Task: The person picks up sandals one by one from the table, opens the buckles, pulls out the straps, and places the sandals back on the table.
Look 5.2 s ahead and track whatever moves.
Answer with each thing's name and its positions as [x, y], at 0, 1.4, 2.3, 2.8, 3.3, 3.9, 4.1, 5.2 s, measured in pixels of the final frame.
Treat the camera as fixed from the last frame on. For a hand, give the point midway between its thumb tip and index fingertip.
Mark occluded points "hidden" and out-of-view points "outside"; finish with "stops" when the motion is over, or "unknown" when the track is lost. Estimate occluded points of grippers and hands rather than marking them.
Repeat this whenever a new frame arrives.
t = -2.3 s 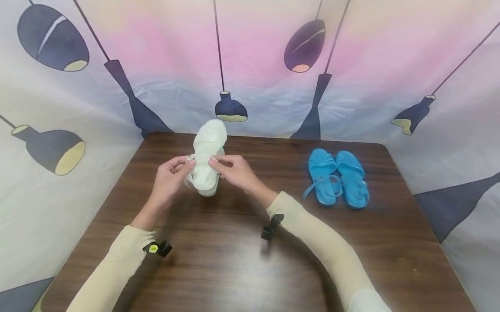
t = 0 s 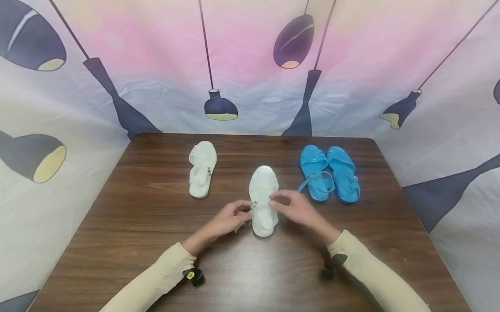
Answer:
right hand: [263, 201] [248, 209] [247, 211] stops

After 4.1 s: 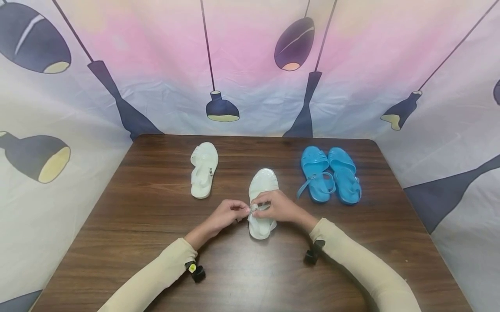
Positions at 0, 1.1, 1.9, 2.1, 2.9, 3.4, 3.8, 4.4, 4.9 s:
left hand: [243, 213] [240, 214] [241, 215] [242, 214] [242, 214] [241, 210] [242, 212] [246, 209] [247, 200]

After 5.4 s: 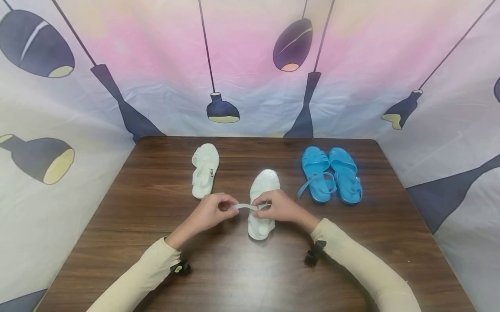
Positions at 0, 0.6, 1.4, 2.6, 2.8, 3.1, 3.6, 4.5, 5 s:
left hand: [232, 209] [232, 213] [253, 211] stops
right hand: [247, 212] [249, 206] [253, 209] [253, 206] [253, 207] [252, 209] [253, 208] [265, 202] [252, 204]

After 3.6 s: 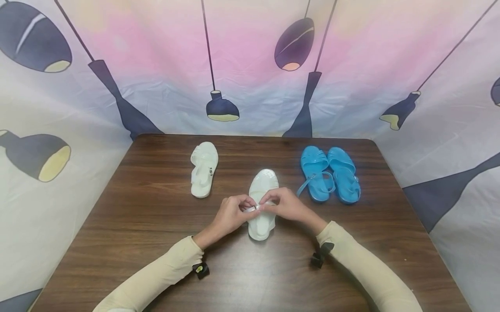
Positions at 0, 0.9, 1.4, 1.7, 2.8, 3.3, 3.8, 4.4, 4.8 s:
right hand: [253, 207] [265, 201] [252, 203] [252, 208] [254, 210] [253, 210] [257, 207] [263, 205] [269, 201]

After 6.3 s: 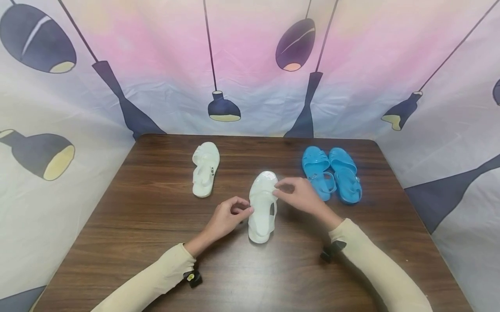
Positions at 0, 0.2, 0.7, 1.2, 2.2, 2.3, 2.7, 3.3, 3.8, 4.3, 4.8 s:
white sandal: [263, 207] [263, 207] [263, 207] [262, 208] [236, 177] [232, 174] [213, 168] [184, 162] [175, 164] [177, 169] [177, 170]
left hand: [245, 209] [246, 212] [249, 214] [248, 215] [217, 185] [213, 183] [192, 176] [165, 170] [156, 171] stops
right hand: [268, 190] [274, 201] [267, 216] [261, 217] [237, 188] [234, 185] [225, 181] [209, 176] [201, 178] stops

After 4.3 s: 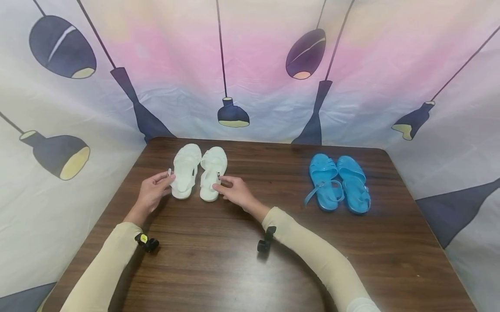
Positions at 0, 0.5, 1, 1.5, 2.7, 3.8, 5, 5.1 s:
blue sandal: [325, 182] [325, 182] [325, 182] [325, 182] [325, 182] [326, 181] [309, 181] [303, 183]
left hand: [167, 175] [166, 175] [166, 176] [168, 167] [285, 178] [318, 185] [296, 182] [290, 184]
right hand: [208, 182] [208, 182] [209, 181] [221, 175] [323, 172] [330, 181] [310, 178] [304, 179]

